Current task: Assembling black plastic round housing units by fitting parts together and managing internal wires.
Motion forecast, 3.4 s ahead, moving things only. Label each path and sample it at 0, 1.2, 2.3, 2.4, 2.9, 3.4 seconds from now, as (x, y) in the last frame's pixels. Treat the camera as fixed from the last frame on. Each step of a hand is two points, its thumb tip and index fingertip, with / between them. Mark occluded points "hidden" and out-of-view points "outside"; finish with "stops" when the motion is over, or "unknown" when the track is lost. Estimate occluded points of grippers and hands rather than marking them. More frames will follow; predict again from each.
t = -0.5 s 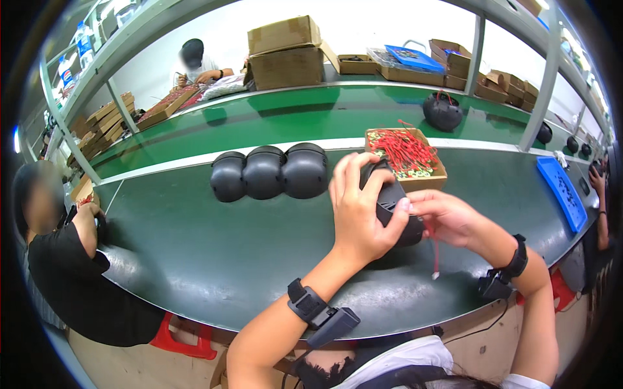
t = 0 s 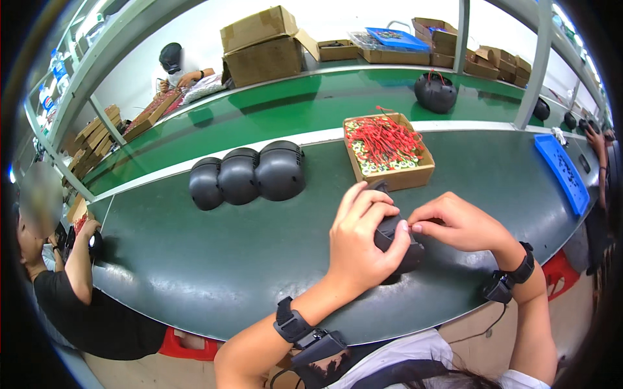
black round plastic housing: (391, 236) (398, 240) (403, 253) (402, 254) (391, 241) (390, 229)
left hand: (398, 225)/(394, 212) (393, 230)/(403, 224) (405, 242)/(427, 226) (404, 240)/(423, 224) (382, 226)/(395, 208) (371, 218)/(384, 197)
right hand: (412, 232)/(414, 236) (418, 218)/(406, 173) (426, 226)/(422, 196) (436, 211)/(411, 171) (405, 201)/(379, 186) (404, 195)/(393, 168)

